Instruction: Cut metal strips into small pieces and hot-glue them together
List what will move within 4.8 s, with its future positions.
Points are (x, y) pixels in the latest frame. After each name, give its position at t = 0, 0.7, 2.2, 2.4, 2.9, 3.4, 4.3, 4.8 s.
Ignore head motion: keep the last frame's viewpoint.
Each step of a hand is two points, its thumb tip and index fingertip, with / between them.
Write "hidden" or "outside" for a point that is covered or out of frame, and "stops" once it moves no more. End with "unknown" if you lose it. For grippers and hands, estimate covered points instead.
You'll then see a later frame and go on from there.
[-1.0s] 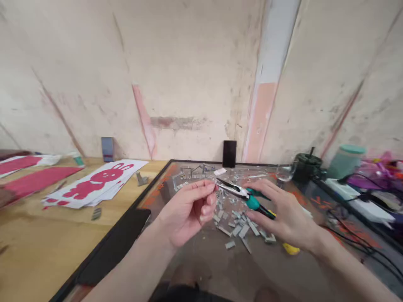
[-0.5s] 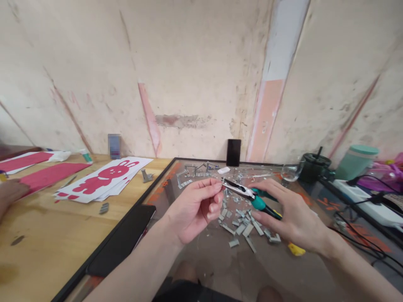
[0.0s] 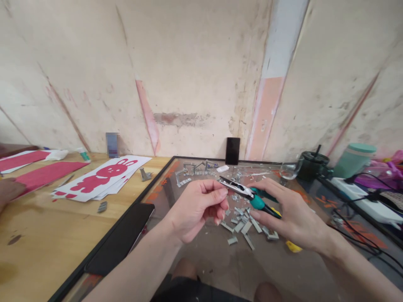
teal-handled needle-nose pliers: (253, 199) (255, 202) (255, 204) (256, 205) (258, 207) (250, 202) (251, 205) (246, 207)
left hand: (231, 191)/(228, 196) (231, 194)/(227, 198) (230, 189)/(229, 203) (229, 190)/(234, 205) (235, 195)/(229, 213) (224, 185)/(227, 201) (231, 188)/(228, 209) (226, 188)/(229, 205)
right hand: (251, 210)/(247, 191) (250, 215)/(246, 193) (256, 220)/(251, 213) (257, 221)/(252, 213) (258, 225)/(253, 213) (246, 215)/(247, 209) (246, 219)/(244, 209) (244, 217)/(247, 221)

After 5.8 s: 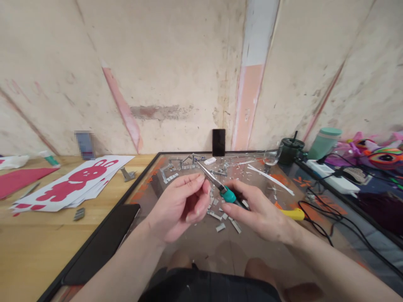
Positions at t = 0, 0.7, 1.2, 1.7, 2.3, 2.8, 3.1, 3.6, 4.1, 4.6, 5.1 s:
small metal strip piece: (205, 174) (205, 176) (209, 181) (201, 170) (199, 168) (199, 171) stops
left hand: (207, 176)/(208, 193) (207, 181)/(208, 196) (211, 186)/(207, 200) (202, 173)/(202, 188) (200, 172)/(204, 186) (202, 174)/(204, 185) (200, 176)/(197, 190) (201, 172)/(200, 182) stops
right hand: (221, 205)/(222, 199) (221, 202)/(222, 203) (220, 202)/(226, 205) (226, 202)/(224, 201) (222, 201)/(227, 208) (220, 204)/(224, 201) (218, 204)/(225, 209) (217, 203)/(220, 201) (218, 202)/(221, 205) (220, 196)/(219, 207) (218, 198)/(221, 206)

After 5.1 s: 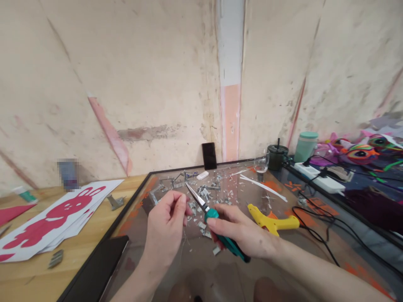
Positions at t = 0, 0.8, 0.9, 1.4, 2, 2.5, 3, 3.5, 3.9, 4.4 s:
left hand: (186, 196)/(188, 204) (184, 199)/(187, 205) (185, 199)/(187, 205) (188, 192)/(188, 204) (191, 195)/(191, 207) (190, 199)/(184, 218) (190, 199)/(185, 216) (190, 194)/(193, 208) stops

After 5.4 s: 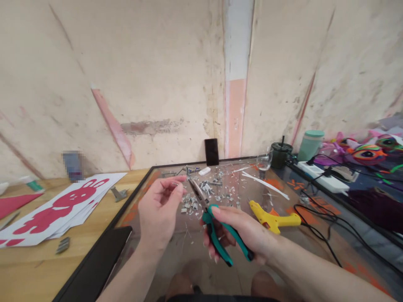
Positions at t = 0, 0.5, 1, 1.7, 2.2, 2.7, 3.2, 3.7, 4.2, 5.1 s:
teal-handled needle-nose pliers: (209, 215) (216, 204) (216, 205) (212, 201) (212, 194) (219, 190) (222, 197) (214, 210) (215, 212) (218, 216)
small metal strip piece: (188, 177) (189, 183) (191, 189) (193, 188) (200, 181) (207, 175) (205, 181) (196, 195) (199, 195) (199, 197)
left hand: (182, 185)/(181, 187) (192, 186)/(190, 189) (192, 190)/(192, 195) (200, 190)/(192, 196) (205, 182)/(199, 186) (213, 176)/(207, 181) (209, 181)/(205, 188) (200, 197)/(198, 202) (202, 196)/(201, 203) (203, 198)/(201, 206)
right hand: (211, 207)/(205, 226) (213, 211)/(216, 221) (212, 214)/(216, 219) (211, 212)/(217, 210) (210, 200)/(213, 202) (218, 195)/(220, 199) (219, 204)/(221, 204) (209, 217)/(215, 222) (210, 215)/(218, 224) (213, 222)/(216, 219)

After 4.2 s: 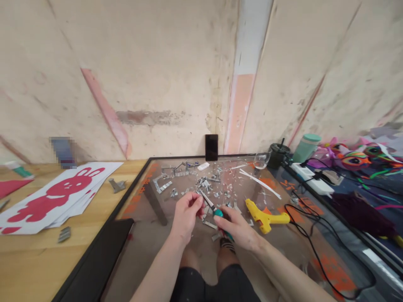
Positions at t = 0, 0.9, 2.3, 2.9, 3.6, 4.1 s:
right hand: (213, 215)/(218, 223) (213, 221)/(215, 216) (211, 226)/(218, 225) stops

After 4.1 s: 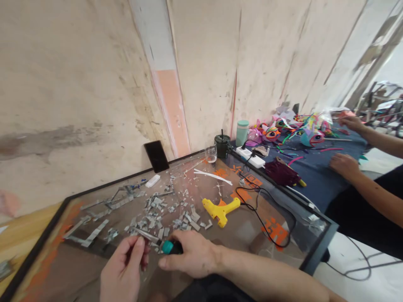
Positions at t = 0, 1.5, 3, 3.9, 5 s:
left hand: (144, 237)/(145, 242) (148, 238)/(149, 245) (144, 240)/(146, 243) (145, 239)/(149, 250) (148, 241)/(152, 249)
right hand: (159, 266)/(166, 253) (162, 257)/(170, 256) (162, 264)/(171, 263) (169, 260)/(180, 256) (166, 262)/(179, 260)

